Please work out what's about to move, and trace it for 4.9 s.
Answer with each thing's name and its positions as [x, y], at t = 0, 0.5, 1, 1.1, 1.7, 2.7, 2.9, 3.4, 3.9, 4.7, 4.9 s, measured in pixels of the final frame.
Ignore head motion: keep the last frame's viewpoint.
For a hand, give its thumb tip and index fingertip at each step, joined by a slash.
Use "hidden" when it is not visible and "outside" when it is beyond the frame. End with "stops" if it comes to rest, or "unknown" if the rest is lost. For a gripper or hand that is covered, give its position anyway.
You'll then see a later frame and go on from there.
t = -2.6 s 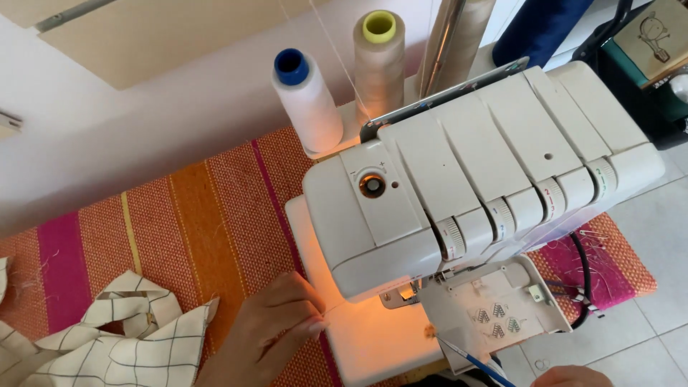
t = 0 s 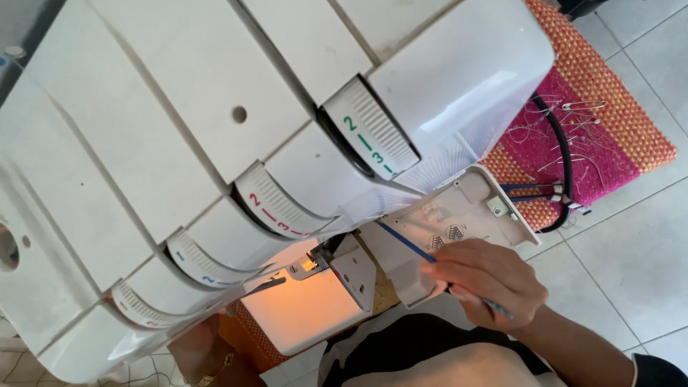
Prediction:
blue-handled brush: [430, 258] [403, 260] [385, 254] [403, 253] [411, 256] [475, 273] [532, 294] [548, 273] [420, 281] [569, 281] [567, 282]
right hand: [457, 288]/[438, 268] [422, 277]/[399, 264] [400, 274]/[382, 258] [418, 276]/[402, 262] [420, 282]/[406, 265] [524, 283]/[483, 278] [624, 303]/[587, 296] [638, 291]/[564, 276] [439, 302]/[419, 287] [634, 290]/[564, 279] [634, 290]/[563, 283]

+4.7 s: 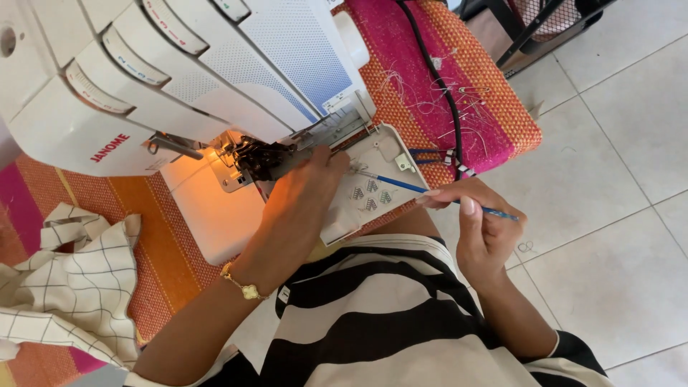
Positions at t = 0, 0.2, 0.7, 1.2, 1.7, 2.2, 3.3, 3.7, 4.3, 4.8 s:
blue-handled brush: [433, 195] [432, 196] [448, 184] [418, 190] [400, 175] [419, 167] [577, 231] [483, 192] [568, 179] [579, 198]
loose length of white thread: hidden hidden hidden [305, 209] [346, 247] [348, 233] [356, 203] [358, 194] [505, 72] [461, 72]
left hand: [308, 204]/[334, 181] [307, 181]/[326, 170] [352, 162]/[350, 161] [331, 234]/[334, 240] [355, 253]/[349, 267] [385, 259]/[370, 279] [411, 344]/[411, 344] [314, 188]/[324, 195] [467, 103]/[486, 83] [412, 62]/[448, 45]
right hand: [471, 197]/[433, 197] [471, 197]/[432, 201] [495, 189]/[452, 190] [450, 197]/[421, 191] [409, 221]/[382, 209] [402, 210]/[396, 203] [510, 271]/[520, 266] [456, 253]/[460, 236] [533, 224]/[529, 215] [597, 258]/[590, 207]

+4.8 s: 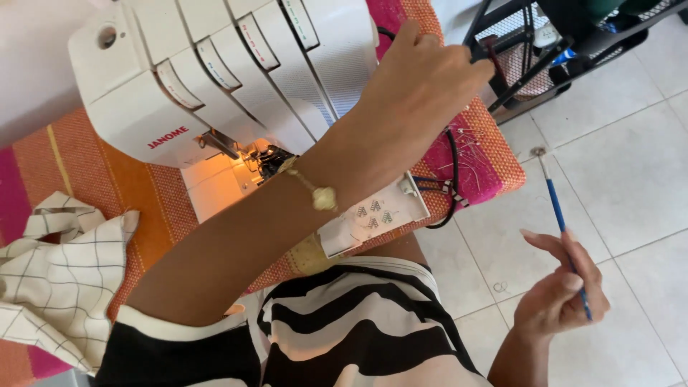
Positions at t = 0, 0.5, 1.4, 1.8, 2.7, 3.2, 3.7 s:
blue-handled brush: [561, 226] [545, 216] [342, 196] [342, 189] [321, 196] [345, 208] [346, 229]
loose length of white thread: [463, 112] [432, 109] [432, 109] [432, 109] [432, 109] [432, 109] hidden
left hand: [428, 98]/[461, 88] [199, 196]/[173, 195] [174, 200]/[191, 219] [177, 204]/[194, 226] [174, 219]/[183, 236] [179, 215]/[186, 229] [192, 204]/[204, 227]
right hand: [576, 277]/[569, 235] [580, 260]/[567, 240] [358, 219]/[346, 204] [369, 205]/[350, 193] [336, 218]/[324, 203] [354, 233]/[343, 221] [354, 256]/[346, 245]

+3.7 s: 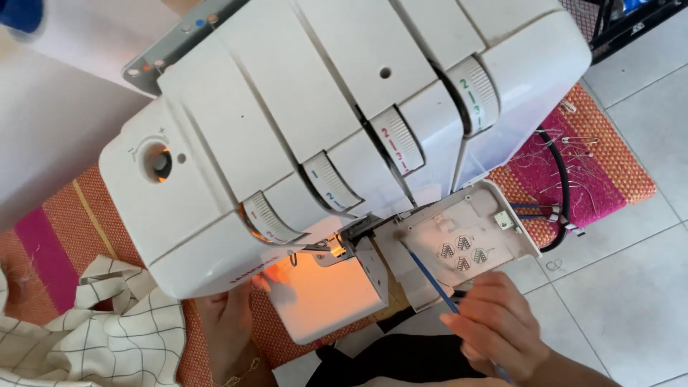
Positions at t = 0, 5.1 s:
blue-handled brush: [443, 296] [431, 253]
right hand: [465, 337]/[445, 315] [466, 287]/[447, 275]

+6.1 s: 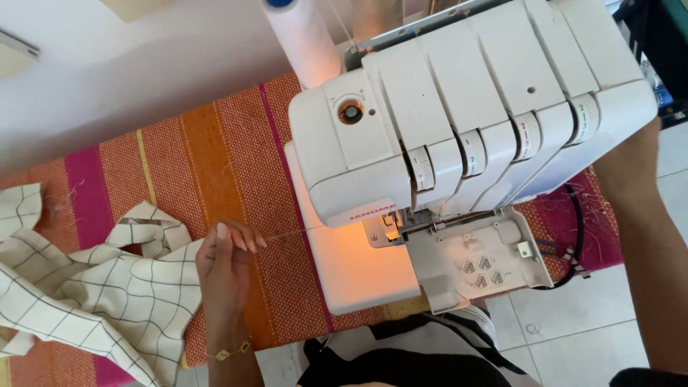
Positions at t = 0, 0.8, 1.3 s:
white serger thread tail: [286, 233] [320, 231] [319, 231]
left hand: [221, 227]/[244, 248] [294, 234]/[297, 257] [295, 229]/[299, 247]

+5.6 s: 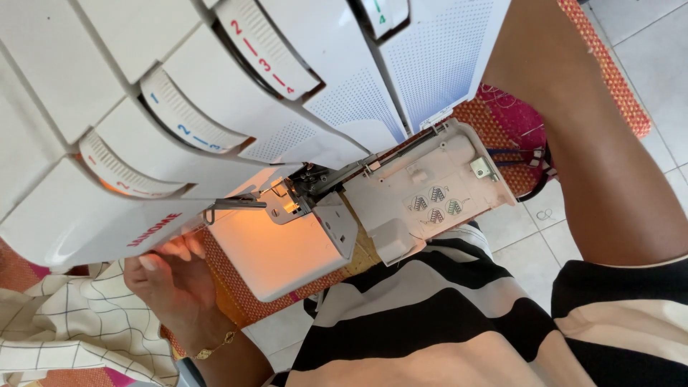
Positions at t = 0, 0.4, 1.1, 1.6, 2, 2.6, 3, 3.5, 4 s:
left hand: [147, 259]/[177, 256] [163, 254]/[171, 242] [198, 230]/[189, 234] [194, 232]/[182, 234] [186, 227]/[173, 229] [180, 224]/[173, 228] [177, 224]/[177, 230] [106, 285]/[139, 305] [254, 210]/[232, 224]

